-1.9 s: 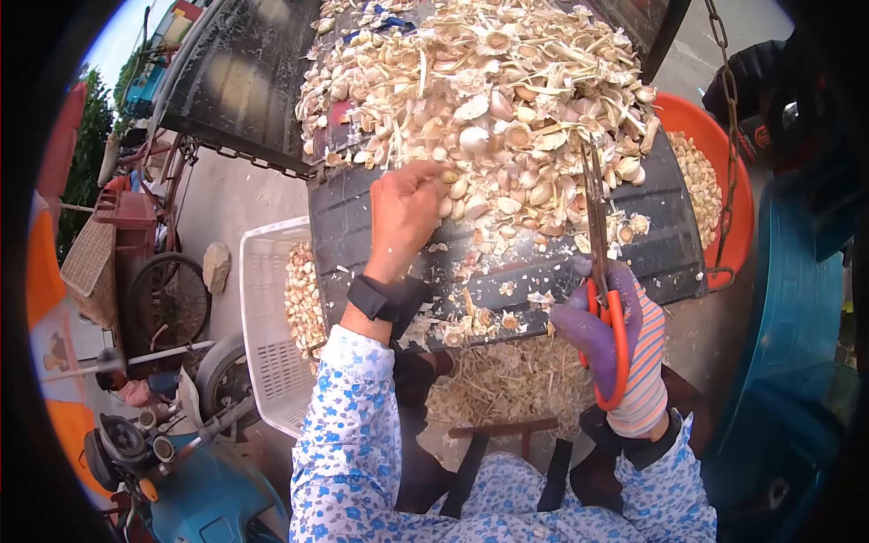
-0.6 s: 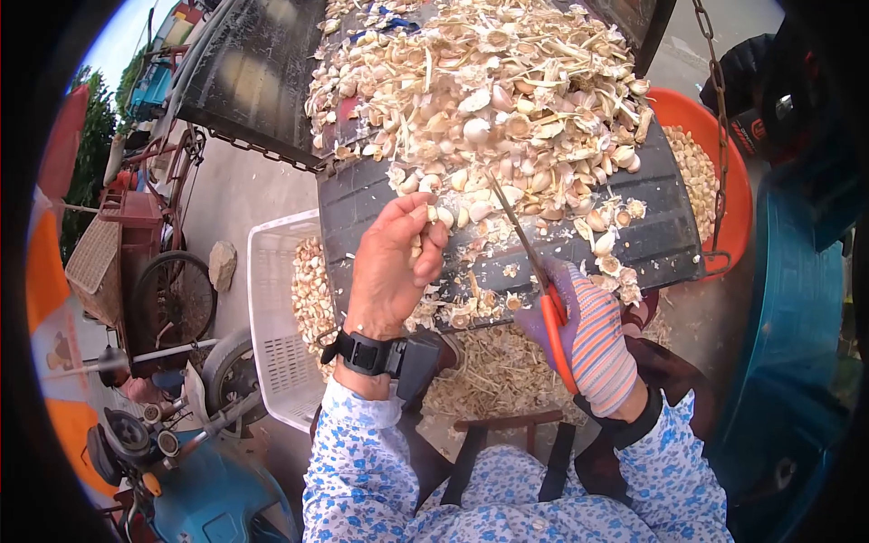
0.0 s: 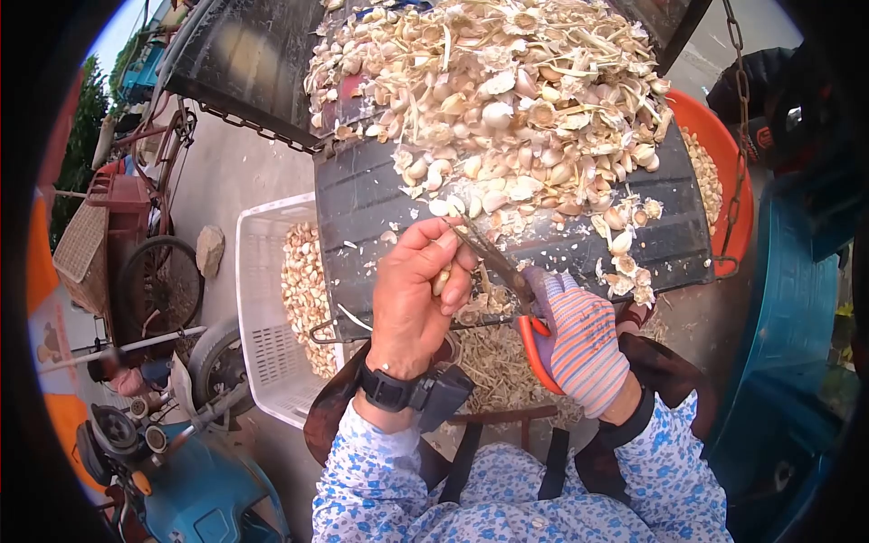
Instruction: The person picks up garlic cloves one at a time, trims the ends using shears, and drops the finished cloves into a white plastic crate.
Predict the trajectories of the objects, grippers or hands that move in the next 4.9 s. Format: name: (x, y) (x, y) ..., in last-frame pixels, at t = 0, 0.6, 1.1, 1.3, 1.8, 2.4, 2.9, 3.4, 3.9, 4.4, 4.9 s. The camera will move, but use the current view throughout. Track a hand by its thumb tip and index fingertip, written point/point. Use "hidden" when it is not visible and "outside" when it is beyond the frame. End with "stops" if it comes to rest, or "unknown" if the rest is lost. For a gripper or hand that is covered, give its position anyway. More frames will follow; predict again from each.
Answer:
orange-handled shears: (523, 292) (546, 291) (566, 285) (573, 280) (568, 280) (531, 299) (541, 322) (567, 265) (577, 276) (580, 269) (569, 256)
handful of garlic cloves: (445, 265) (424, 250) (390, 207) (406, 182) (413, 198) (457, 258) (456, 266) (417, 243) (465, 223) (464, 241) (448, 241)
left hand: (447, 233)/(454, 235) (414, 239)/(430, 230) (384, 180)/(392, 180) (398, 172)/(399, 176) (415, 187)/(413, 190) (449, 257)/(448, 237) (466, 273)/(458, 252) (418, 215)/(424, 208) (470, 225)/(465, 210) (462, 243)/(454, 233) (445, 242)/(437, 234)
right hand: (530, 324)/(533, 282) (523, 337)/(534, 295) (538, 317)/(558, 263) (543, 315)/(568, 253) (537, 310)/(559, 255) (542, 325)/(537, 284) (532, 348)/(535, 307) (534, 305)/(555, 278) (543, 312)/(569, 291) (546, 306)/(568, 266) (533, 288)/(550, 255)

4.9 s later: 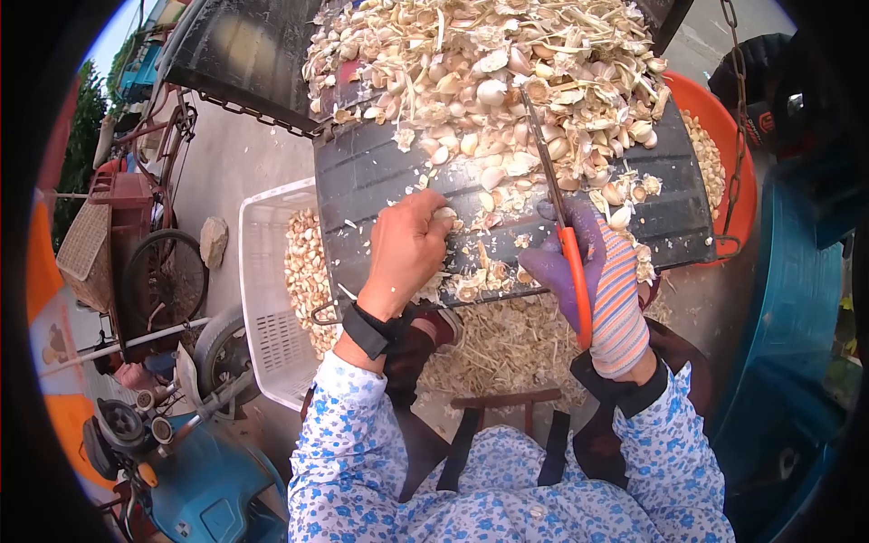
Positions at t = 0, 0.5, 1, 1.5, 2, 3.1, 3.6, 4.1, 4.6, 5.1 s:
orange-handled shears: (565, 228) (559, 220) (590, 236) (594, 273) (601, 247) (623, 363) (676, 346) (678, 235) (675, 198) (656, 206)
handful of garlic cloves: (445, 217) (454, 235) (459, 259) hidden hidden (669, 99) hidden hidden hidden hidden
left hand: (443, 218)/(435, 211) (473, 237)/(460, 241) (471, 245)/(467, 230) (495, 199)/(486, 196) (487, 204)/(490, 195) (669, 34)/(663, 62) (675, 104)/(669, 58) (545, 131)/(553, 99) (438, 229)/(424, 192) (420, 222)/(411, 203)
right hand: (530, 260)/(546, 228) (513, 248)/(540, 202) (562, 303)/(562, 264) (568, 299)/(588, 252) (576, 301)/(579, 267) (600, 395)/(598, 359) (650, 380)/(650, 347) (648, 239)/(646, 200) (646, 226)/(639, 191) (623, 243)/(622, 201)

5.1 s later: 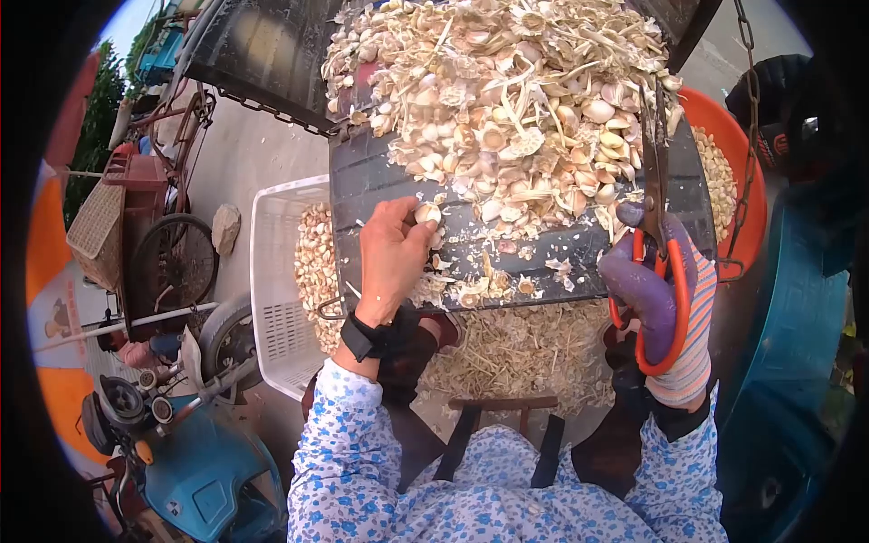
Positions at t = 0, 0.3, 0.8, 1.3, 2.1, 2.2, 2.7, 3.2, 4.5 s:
orange-handled shears: (654, 231) (605, 259) (531, 300) (533, 316) (539, 247) (531, 247) (569, 247) (613, 238) (530, 298)
garlic clove: (428, 214) (428, 217) (448, 254) (449, 270) hidden hidden hidden hidden hidden
left hand: (427, 228)/(421, 209) (435, 222)/(423, 208) (452, 262)/(450, 240) (459, 280)/(456, 256) (288, 247)/(292, 240) (331, 236)/(337, 231) (425, 229)/(430, 219) (306, 221)/(313, 210) (452, 238)/(450, 219)
right hand: (619, 266)/(622, 223) (566, 286)/(582, 249) (545, 317)/(539, 271) (537, 337)/(534, 290) (505, 291)/(514, 242) (499, 292)/(509, 244) (529, 284)/(543, 239) (575, 263)/(579, 227) (520, 319)/(525, 267)

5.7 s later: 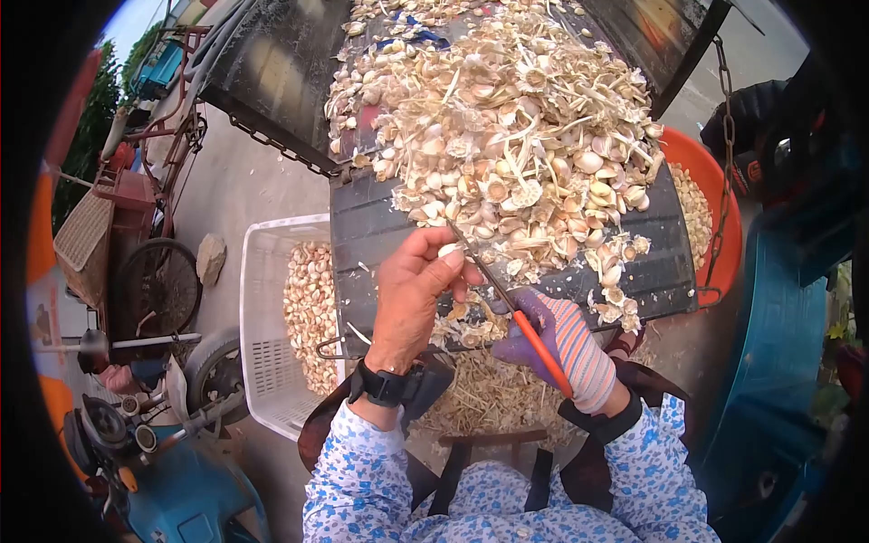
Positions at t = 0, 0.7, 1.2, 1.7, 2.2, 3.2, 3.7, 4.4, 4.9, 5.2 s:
orange-handled shears: (516, 312) (603, 254) (571, 293) (579, 293) (553, 292) (498, 336) (553, 283) (540, 298) (547, 297) (550, 293)
garlic clove: hidden hidden hidden (409, 271) (408, 281) (379, 297) hidden hidden hidden hidden
garlic clove: hidden hidden hidden hidden hidden hidden (412, 219) (379, 258) hidden hidden
left hand: (454, 247)/(458, 239) (491, 162)/(472, 140) (420, 248)/(416, 220) (409, 274)/(408, 255) (407, 284)/(405, 274) (381, 299)/(379, 293) (405, 224)/(415, 209) (386, 256)/(394, 235) (366, 245)/(369, 236) (409, 231)/(412, 226)
right hand: (496, 352)/(501, 306) (573, 285)/(580, 254) (546, 309)/(553, 304) (552, 307)/(557, 278) (518, 318)/(535, 290) (473, 369)/(488, 319) (516, 312)/(537, 279) (500, 324)/(524, 293) (508, 322)/(530, 283) (514, 321)/(529, 283)

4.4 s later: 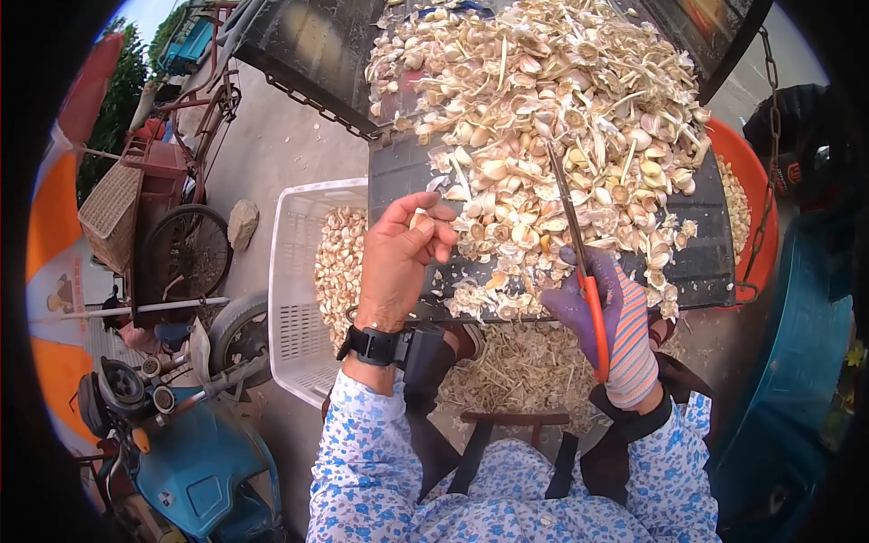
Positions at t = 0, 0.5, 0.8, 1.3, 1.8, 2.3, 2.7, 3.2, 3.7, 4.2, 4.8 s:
orange-handled shears: (585, 271) (592, 271) (595, 267) (543, 305) (542, 321) (554, 275) (584, 249) (578, 258) (559, 259) (575, 284) (595, 251)
garlic clove: hidden hidden (458, 195) (465, 231) (478, 247) (409, 231) hidden hidden hidden hidden hidden
garlic clove: hidden hidden hidden hidden hidden hidden (453, 229) (454, 231) (526, 295) hidden hidden
garlic clove: hidden hidden hidden hidden hidden hidden hidden hidden hidden (461, 199) (531, 284)
left hand: (428, 217)/(437, 196) (406, 207)/(409, 198) (451, 195)/(454, 191) (462, 228)/(465, 219) (475, 246)/(477, 231) (399, 227)/(400, 220) (442, 236)/(444, 217) (450, 236)/(451, 225) (520, 306)/(523, 279) (454, 205)/(454, 202) (515, 279)/(526, 286)
right hand: (543, 296)/(568, 265) (551, 293)/(575, 255) (557, 293)/(575, 255) (536, 325)/(544, 276) (516, 346)/(535, 288) (534, 315)/(531, 281) (552, 276)/(559, 247) (538, 290)/(551, 256) (531, 294)/(544, 269) (545, 315)/(557, 268) (556, 282)/(570, 237)

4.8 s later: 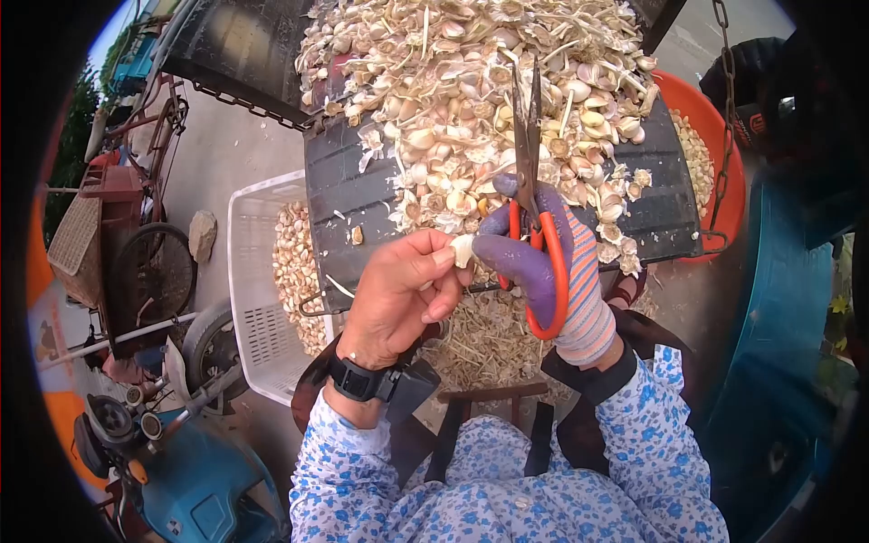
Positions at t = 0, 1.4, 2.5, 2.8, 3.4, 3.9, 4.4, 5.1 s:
orange-handled shears: (528, 206) (518, 298) (566, 283) (548, 260) (537, 244) (501, 283) (509, 283) (547, 219)
garlic clove: (462, 250) (444, 238) hidden hidden hidden hidden hidden hidden
garlic clove: hidden hidden hidden hidden (405, 190) (425, 218) (448, 230) hidden
left hand: (444, 247)/(458, 253) (441, 239)/(444, 231) (427, 227)/(431, 220) (395, 230)/(394, 210) (403, 197)/(404, 184) (421, 218)/(429, 201) (437, 230)/(447, 212) (319, 185)/(308, 175)
right hand: (485, 243)/(500, 195) (499, 332)/(508, 286) (547, 325)/(566, 296) (525, 294)/(542, 276) (509, 278)/(527, 247) (507, 307)/(505, 261) (500, 310)/(513, 256) (510, 252)/(525, 214)

